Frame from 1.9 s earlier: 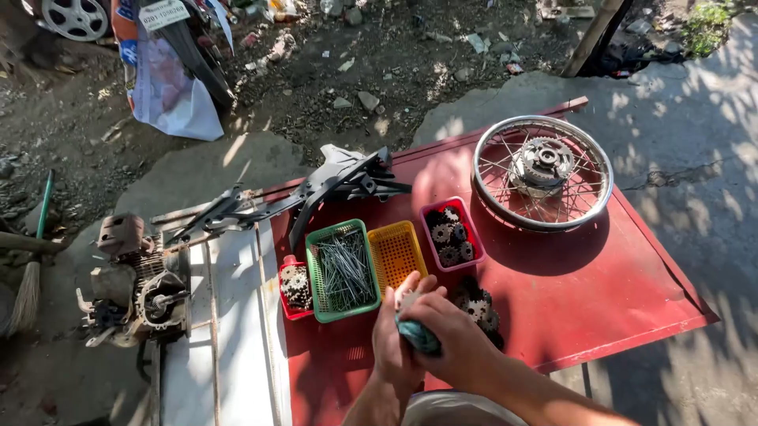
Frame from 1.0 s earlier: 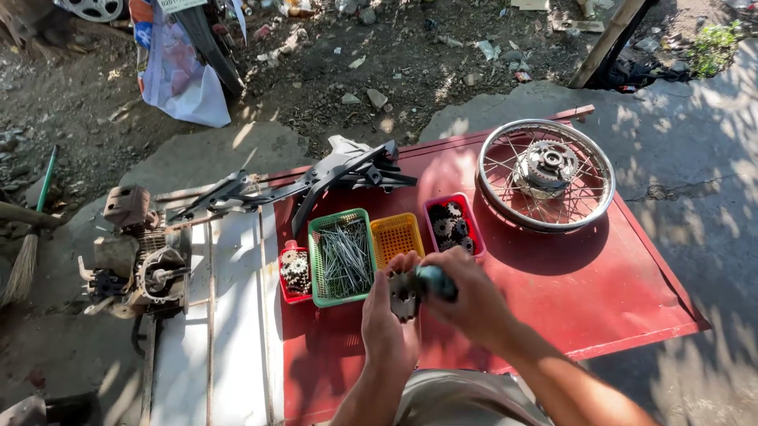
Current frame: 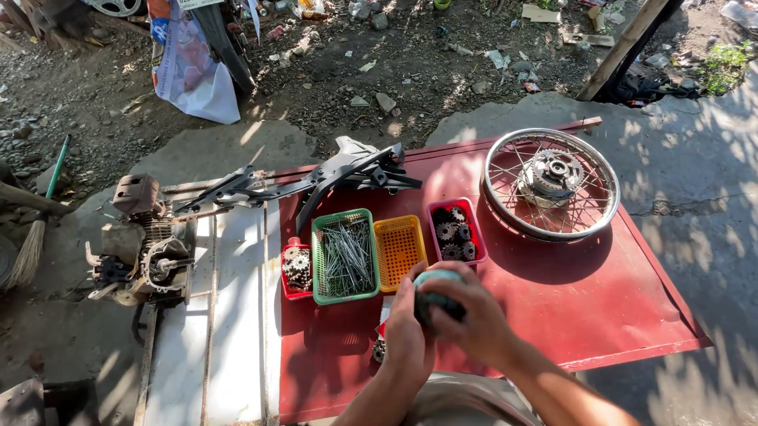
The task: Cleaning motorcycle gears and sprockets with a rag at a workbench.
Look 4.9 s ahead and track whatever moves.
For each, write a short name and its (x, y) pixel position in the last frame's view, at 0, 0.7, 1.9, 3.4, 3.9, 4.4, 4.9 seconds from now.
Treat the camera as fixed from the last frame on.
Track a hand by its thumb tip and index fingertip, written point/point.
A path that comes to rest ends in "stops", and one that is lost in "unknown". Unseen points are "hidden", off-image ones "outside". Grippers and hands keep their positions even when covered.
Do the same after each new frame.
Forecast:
teal cleaning rag: (438, 297) (437, 307) (433, 317) (431, 347) (447, 338) (443, 329) (428, 351)
left hand: (404, 283)/(424, 263) (407, 283)/(428, 266) (405, 295)/(434, 289) (395, 300)/(432, 306) (392, 303)/(428, 305) (401, 305)/(432, 309) (407, 301)/(438, 311)
right hand: (434, 317)/(420, 291) (431, 320)/(423, 298) (426, 322)/(419, 306) (428, 359)/(422, 345) (440, 350)/(438, 336) (437, 347)/(436, 332) (426, 354)/(423, 336)

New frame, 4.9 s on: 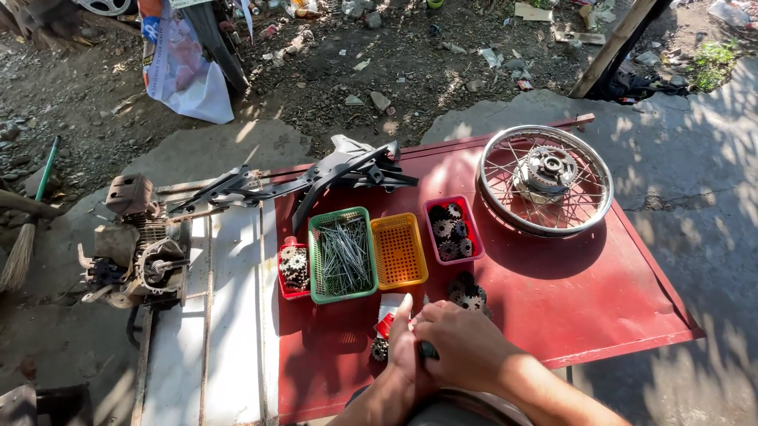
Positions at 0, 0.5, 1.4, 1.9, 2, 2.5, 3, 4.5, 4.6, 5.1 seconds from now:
teal cleaning rag: (428, 348) (442, 337) (441, 321) (435, 324) (434, 324) (436, 318) (445, 310) (427, 331) (436, 319) (444, 310)
small metal sprocket: (423, 330) (427, 332) (414, 326) (415, 319) (413, 308) hidden hidden hidden (419, 332) (419, 321)
left hand: (405, 298)/(436, 309) (417, 303)/(447, 311) (404, 291)/(441, 289) (408, 293)/(428, 285) (403, 290)/(425, 282) (405, 292)/(429, 294) (421, 292)/(441, 294) (414, 303)/(429, 291) (413, 304)/(429, 294) (399, 299)/(432, 293)
right hand: (426, 351)/(422, 333) (442, 347)/(433, 335) (432, 326)/(421, 306) (425, 332)/(419, 311) (424, 335)/(417, 317) (432, 341)/(417, 309) (441, 326)/(431, 296) (432, 346)/(425, 302) (440, 339)/(431, 300) (445, 333)/(439, 295)

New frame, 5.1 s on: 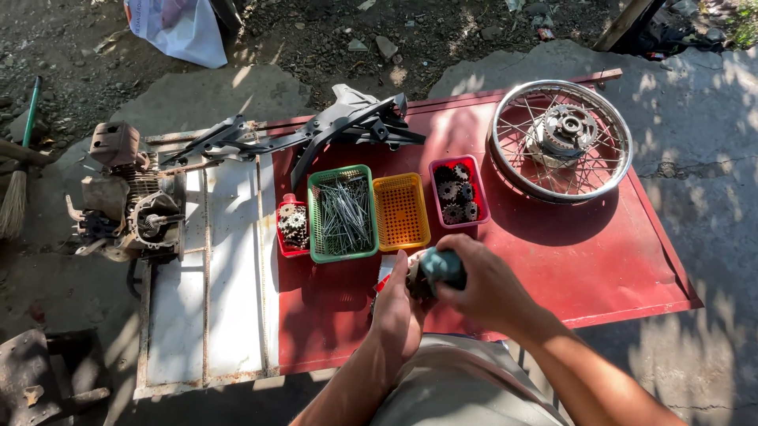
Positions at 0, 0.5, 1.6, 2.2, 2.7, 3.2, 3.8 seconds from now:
teal cleaning rag: (443, 267) (428, 286) (459, 281) (475, 260) (466, 290) (432, 297) (442, 268)
small metal sprocket: (417, 278) (413, 268) (417, 285) (427, 291) (420, 292) (418, 267) (419, 284)
left hand: (398, 255)/(431, 251) (394, 256)/(431, 252) (431, 286)/(439, 258) (428, 300)/(442, 266) (432, 300)/(433, 274) (408, 267)/(422, 245) (399, 265)/(427, 250)
right hand: (443, 291)/(439, 252) (432, 302)/(422, 267) (463, 295)/(449, 262) (472, 275)/(467, 243) (478, 297)/(459, 265) (431, 309)/(422, 276) (440, 285)/(432, 253)

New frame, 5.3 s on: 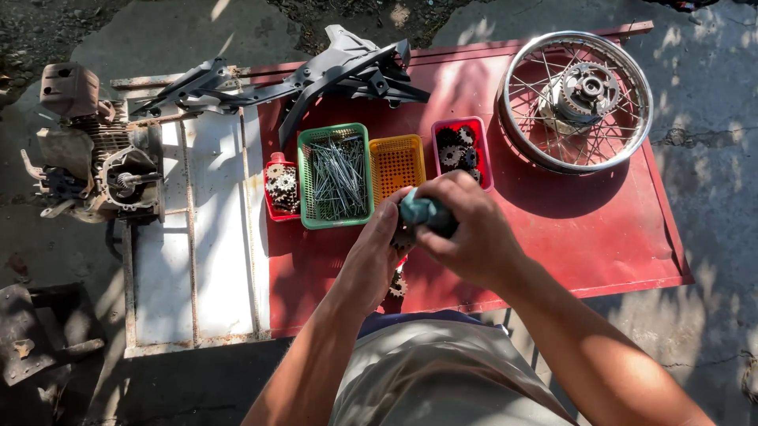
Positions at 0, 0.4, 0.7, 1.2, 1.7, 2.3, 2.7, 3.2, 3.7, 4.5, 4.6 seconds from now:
teal cleaning rag: (425, 214) (423, 222) (418, 229) (429, 257) (457, 240) (434, 261) (428, 276) (449, 252) (445, 272) (441, 282) (455, 248)
small metal sprocket: (403, 235) hidden hidden hidden (422, 260) (418, 251) (415, 245) (423, 260) (425, 255) (430, 247) (431, 267)
left hand: (389, 207)/(417, 190) (393, 203)/(420, 188) (395, 201)/(421, 189) (399, 228)/(426, 216) (408, 240)/(436, 226) (403, 240)/(430, 225) (396, 241)/(422, 224) (405, 245)/(430, 227) (420, 244)/(442, 226) stops
right hand: (423, 237)/(417, 197) (421, 243)/(415, 200) (416, 252)/(410, 207) (430, 275)/(418, 235) (449, 263)/(441, 228) (430, 284)/(415, 247) (434, 296)/(412, 267) (443, 275)/(431, 245) (439, 287)/(429, 252) (438, 294)/(426, 262) (448, 273)/(436, 240)

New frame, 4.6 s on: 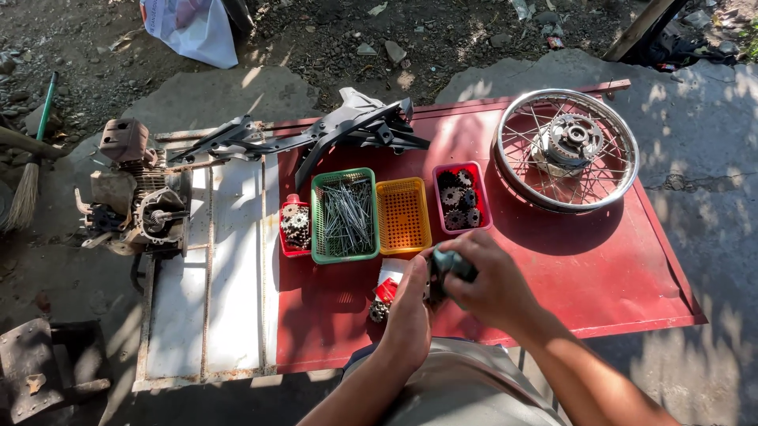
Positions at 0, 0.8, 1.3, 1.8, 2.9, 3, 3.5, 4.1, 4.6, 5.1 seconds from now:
teal cleaning rag: (451, 265) (452, 275) (446, 272) (439, 291) (446, 276) (432, 286) (424, 312) (433, 283) (433, 308) (438, 276)
small metal sprocket: (431, 284) (428, 278) (428, 281) hidden (428, 294) (424, 292) (404, 285) (417, 294) (414, 275) (423, 268)
left hand: (417, 263)/(441, 250) (412, 259)/(434, 247) (416, 262)/(435, 246) (418, 260)/(440, 250) (405, 261)/(436, 248) (402, 260)/(432, 245) (387, 261)/(419, 250) (399, 254)/(433, 244) (396, 249)/(427, 242) (408, 246)/(434, 241)
right hand: (446, 288)/(434, 258) (449, 291)/(437, 261) (441, 293)/(431, 264) (437, 309)/(422, 277) (434, 297)/(424, 265) (428, 303)/(415, 270) (424, 317)/(409, 296) (433, 300)/(419, 271) (431, 319)/(417, 294) (436, 296)/(425, 268)

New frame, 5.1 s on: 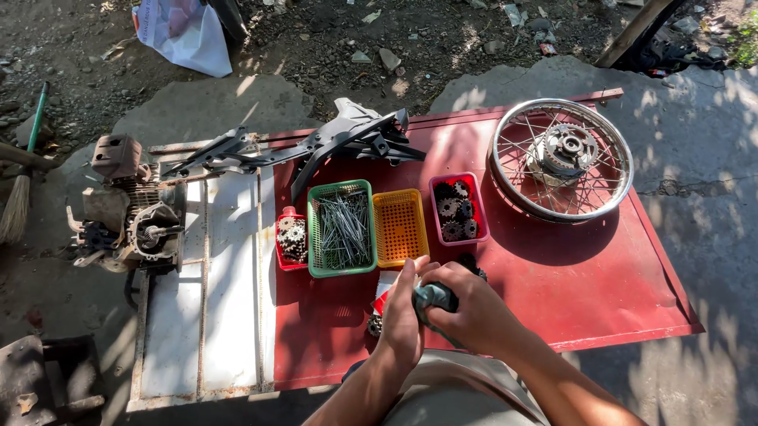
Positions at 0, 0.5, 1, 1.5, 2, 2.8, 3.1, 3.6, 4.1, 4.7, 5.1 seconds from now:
teal cleaning rag: (434, 298) (431, 299) (427, 311) (426, 292) (421, 302) (423, 317) (420, 314) (429, 295) (424, 320) (424, 308) (424, 317)
small metal sprocket: (418, 289) hidden hidden hidden hidden (405, 286) (406, 283) (406, 303) (407, 287) stops
right hand: (431, 318)/(420, 289) (430, 313)/(418, 283) (425, 318)/(412, 291) (422, 307)/(412, 274) (420, 314)/(409, 286) (420, 327)/(407, 296) (418, 325)/(405, 292) (424, 317)/(413, 289) (421, 328)/(407, 300) (422, 323)/(406, 295) (423, 328)/(409, 302)

